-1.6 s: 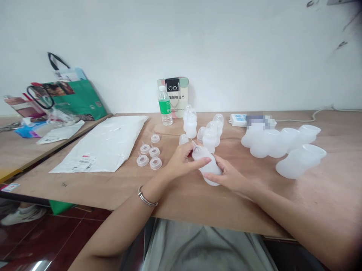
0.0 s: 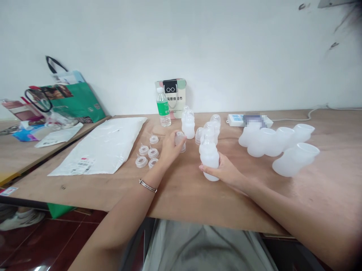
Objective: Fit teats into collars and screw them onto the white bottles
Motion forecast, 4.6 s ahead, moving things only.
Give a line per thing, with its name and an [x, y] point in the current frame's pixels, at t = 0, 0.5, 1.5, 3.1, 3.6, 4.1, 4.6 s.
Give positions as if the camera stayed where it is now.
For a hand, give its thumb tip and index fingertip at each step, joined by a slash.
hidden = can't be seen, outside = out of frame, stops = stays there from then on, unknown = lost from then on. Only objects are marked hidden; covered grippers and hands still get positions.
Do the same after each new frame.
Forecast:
white baby bottle: [210, 162] [205, 164] [208, 165] [226, 137] stops
white baby bottle: [294, 160] [294, 160] [294, 160] [294, 160] [296, 159] [301, 157] [214, 149]
clear collar with teat: [207, 147] [197, 152] [199, 153] hidden hidden hidden hidden
clear collar with teat: [153, 153] [153, 153] [153, 153] [153, 153] [153, 153] [154, 153] [165, 127]
clear dome cap: [180, 139] [188, 141] [197, 147] [229, 125] stops
left hand: [185, 137]/[182, 132] [190, 143]/[188, 127] [209, 161]/[202, 137] [182, 135]/[184, 128] [154, 133]/[156, 133] [155, 155]/[156, 151] [170, 131]/[168, 123]
right hand: [200, 166]/[201, 156] [197, 173]/[198, 159] [200, 173]/[200, 163] [229, 141]/[245, 130] [282, 157]/[321, 154] [275, 157]/[295, 149] [210, 159]/[214, 145]

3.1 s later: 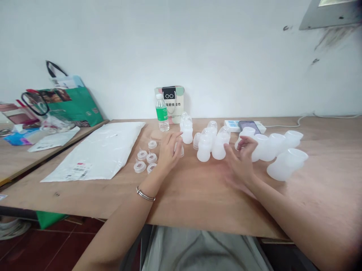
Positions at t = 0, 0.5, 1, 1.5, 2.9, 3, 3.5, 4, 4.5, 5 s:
white baby bottle: [287, 164] [287, 164] [291, 162] [212, 155] [209, 162] [210, 163] [211, 165] [208, 169] stops
clear collar with teat: [152, 158] [152, 158] [153, 158] [166, 133] [196, 156] [196, 156] [197, 156] [195, 158] stops
left hand: [181, 140]/[183, 134] [153, 138]/[155, 138] [154, 160]/[154, 156] [170, 137]/[167, 129] [196, 159]/[192, 146] [197, 160]/[191, 151] [191, 163]/[190, 140] [200, 167]/[197, 156] [202, 167]/[198, 160] [201, 163]/[196, 156]
right hand: [225, 147]/[240, 136] [275, 162]/[309, 159] [268, 162]/[286, 155] [208, 164]/[211, 150] [206, 170]/[206, 154] [205, 171]/[206, 154] [206, 174]/[207, 156] [205, 176]/[201, 167] [203, 179]/[199, 170] [203, 176]/[200, 165]

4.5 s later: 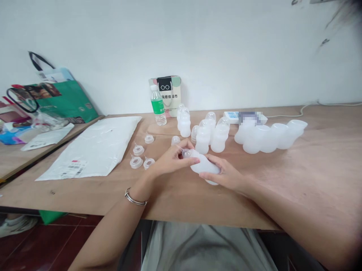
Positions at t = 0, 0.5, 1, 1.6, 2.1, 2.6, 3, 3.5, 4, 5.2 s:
white baby bottle: [205, 167] [206, 164] [206, 166] [212, 174] [207, 166] [206, 163] [205, 162] [207, 162] [204, 162] [218, 143]
clear collar with teat: [189, 156] [191, 153] [193, 152] [195, 155] [198, 150] [195, 150] [193, 149] [195, 150] [194, 151] hidden
clear dome cap: [176, 140] [176, 140] [176, 140] [176, 140] [176, 142] [170, 132] [185, 145] [190, 147] [191, 147] [225, 123]
left hand: [199, 161]/[195, 154] [198, 157]/[193, 150] [199, 154]/[196, 155] [201, 154]/[199, 162] [183, 144]/[176, 129] [172, 133]/[170, 123] [188, 149]/[188, 135] [207, 170]/[194, 137] [207, 168]/[195, 139] [169, 131]/[172, 129]
right hand: [200, 174]/[196, 164] [200, 170]/[198, 159] [200, 171]/[197, 159] [208, 169]/[202, 173] [203, 175]/[199, 160] [200, 171]/[198, 156] [200, 171]/[198, 157] [203, 173]/[202, 161] [202, 174]/[200, 162] [212, 153]/[225, 144]

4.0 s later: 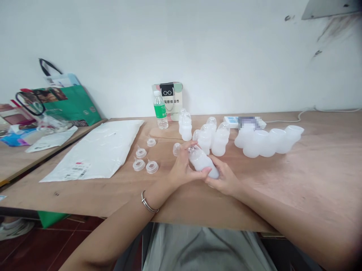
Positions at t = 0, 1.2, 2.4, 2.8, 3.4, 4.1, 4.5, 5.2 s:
white baby bottle: [205, 165] [218, 147] stops
white baby bottle: [255, 145] [255, 145] [244, 162] [206, 170] [195, 158] [201, 162] [203, 167] [205, 164]
clear collar with teat: [151, 142] [151, 142] [152, 141] [154, 141] [175, 136] [192, 149] [195, 149] [196, 146]
clear dome cap: [193, 151] [225, 128] stops
left hand: [208, 171]/[196, 143] [172, 135]/[175, 132] [154, 141]/[151, 131] [156, 144]/[154, 139] [176, 137]/[176, 125] [193, 153]/[195, 146] [193, 152]/[199, 136] [189, 145]/[186, 129]
right hand: [203, 176]/[202, 165] [213, 156]/[225, 148] [243, 146]/[247, 142] [199, 175]/[200, 160] [189, 166]/[191, 153] [197, 170]/[200, 158] [196, 170]/[194, 161] [198, 169]/[196, 155]

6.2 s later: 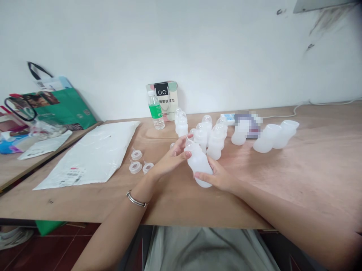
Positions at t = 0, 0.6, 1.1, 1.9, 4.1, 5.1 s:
white baby bottle: [200, 166] [206, 168] [197, 174] [199, 173] [203, 182] [188, 156]
clear collar with teat: [192, 147] [196, 145] [187, 154] [192, 156] [192, 160] [185, 137]
clear dome cap: [173, 147] [173, 147] [173, 147] [173, 147] [188, 153] [183, 129]
left hand: [192, 154]/[195, 136] [190, 147]/[198, 148] [195, 151]/[202, 153] [204, 157]/[206, 157] [200, 173]/[189, 141] [192, 151]/[192, 143]
right hand: [194, 174]/[190, 160] [204, 164]/[192, 171] [188, 177]/[188, 172] [187, 178]/[188, 164] [190, 183]/[193, 178] [188, 176]/[192, 153]

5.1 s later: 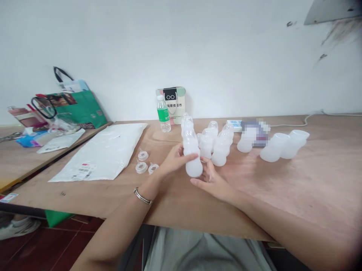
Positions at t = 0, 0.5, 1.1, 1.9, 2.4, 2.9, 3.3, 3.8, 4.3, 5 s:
white baby bottle: [193, 160] [174, 139] stops
white baby bottle: [247, 141] [247, 141] [247, 141] [242, 141] [201, 169] [195, 166] [200, 164] [205, 162] [205, 163] [205, 168]
clear collar with teat: [153, 169] [153, 169] [153, 169] [153, 169] [155, 168] [184, 145] [188, 152] [189, 158] [193, 154] [195, 156]
clear dome cap: [188, 133] [172, 127] stops
left hand: [197, 154]/[197, 147] [180, 144]/[173, 137] [180, 138]/[167, 127] [168, 139]/[167, 143] [159, 172]/[156, 165] [186, 151]/[183, 139] [188, 157]/[185, 138] [192, 162]/[186, 157] [197, 171]/[194, 134] [193, 159]/[197, 141]
right hand: [192, 179]/[196, 157] [191, 182]/[190, 169] [221, 163]/[219, 159] [244, 136]/[257, 129] [196, 173]/[209, 151] [190, 175]/[194, 162] [194, 170]/[195, 155] [202, 169]/[200, 154] [199, 172]/[199, 156] [200, 177]/[201, 161]

